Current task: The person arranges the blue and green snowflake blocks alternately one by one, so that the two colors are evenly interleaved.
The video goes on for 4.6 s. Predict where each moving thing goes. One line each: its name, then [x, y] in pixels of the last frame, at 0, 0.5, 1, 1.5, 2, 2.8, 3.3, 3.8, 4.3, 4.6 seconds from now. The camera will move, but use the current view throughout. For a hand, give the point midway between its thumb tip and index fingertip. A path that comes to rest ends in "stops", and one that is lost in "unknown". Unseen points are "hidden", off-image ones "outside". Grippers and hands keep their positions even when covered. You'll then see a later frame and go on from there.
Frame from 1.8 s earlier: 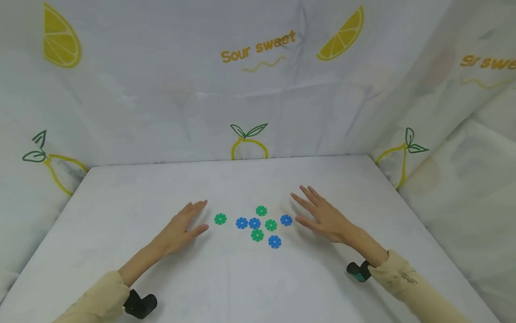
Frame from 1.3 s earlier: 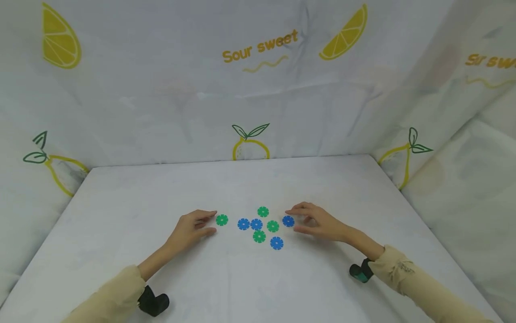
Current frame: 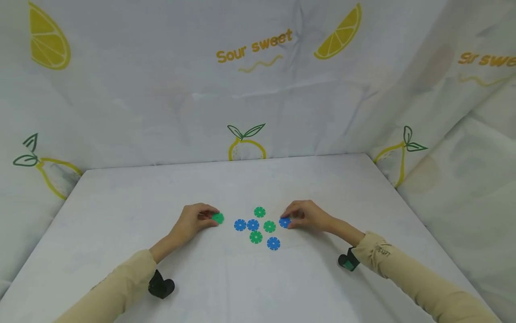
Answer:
green snowflake block: [218, 218] [206, 199] [198, 191] stops
blue snowflake block: [285, 222] [285, 222] [285, 222] [284, 222] [287, 221] [288, 214] [277, 200] [258, 190] [243, 185] [233, 185]
left hand: [224, 220] [211, 201] [203, 193] stops
right hand: [291, 225] [290, 223] [291, 223] [291, 223] [293, 223] [294, 216] [284, 202] [265, 191] [249, 186] [239, 185]

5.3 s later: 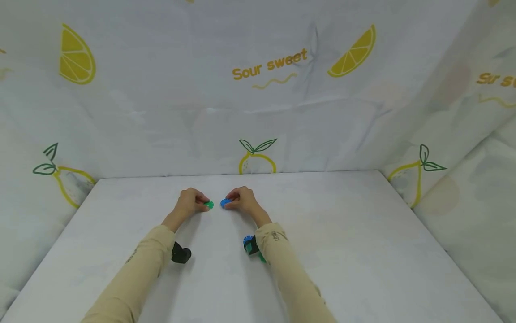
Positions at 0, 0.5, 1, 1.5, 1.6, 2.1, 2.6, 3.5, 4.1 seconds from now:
left hand: [213, 206] [212, 206] [213, 206] [213, 205] [212, 206] [213, 205] [213, 205] [223, 204] [224, 204]
right hand: [231, 203] [226, 204] [229, 204] [226, 204] [225, 204] [225, 204] [225, 203] [259, 196] [277, 209]

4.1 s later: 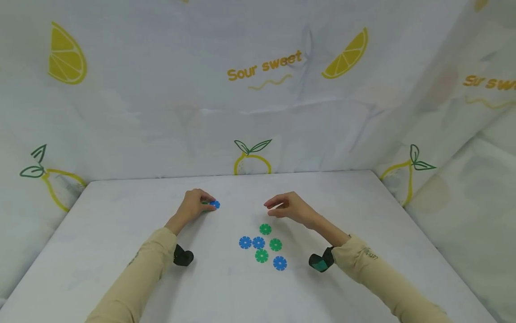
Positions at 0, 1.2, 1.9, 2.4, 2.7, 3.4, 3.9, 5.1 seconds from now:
green snowflake block: [265, 230] [265, 230] [267, 230] [267, 227] [268, 218] [257, 207] [248, 203] [226, 205]
right hand: [273, 210] [276, 228] [271, 231] [272, 228] [275, 219] [264, 208] [255, 204] [231, 205]

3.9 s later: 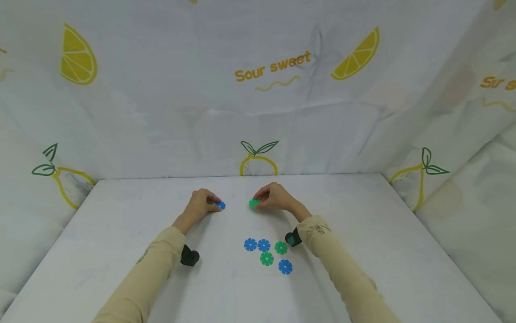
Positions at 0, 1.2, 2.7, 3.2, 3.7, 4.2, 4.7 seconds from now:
green snowflake block: [254, 205] [231, 206] stops
right hand: [261, 206] [236, 206] [237, 206] [237, 206] [238, 204] [256, 197] [271, 214]

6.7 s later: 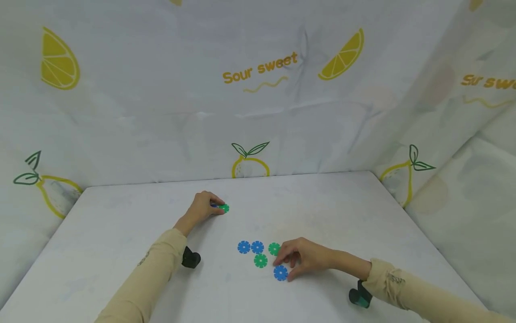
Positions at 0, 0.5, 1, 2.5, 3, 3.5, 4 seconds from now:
blue snowflake block: [281, 273] [283, 271] [284, 260] [248, 208] [234, 206] stops
right hand: [285, 274] [288, 274] [291, 262] [255, 209] [241, 206] stops

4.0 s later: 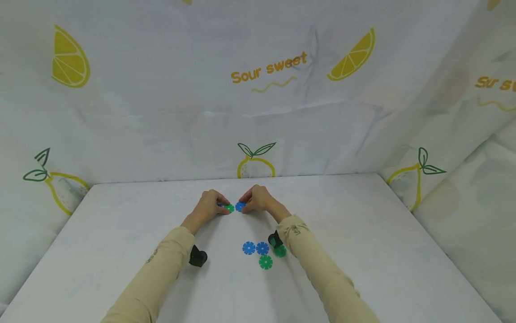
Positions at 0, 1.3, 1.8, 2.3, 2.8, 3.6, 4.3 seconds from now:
right hand: [247, 207] [249, 207] [256, 202] [278, 216] [287, 241] [285, 253] [286, 253]

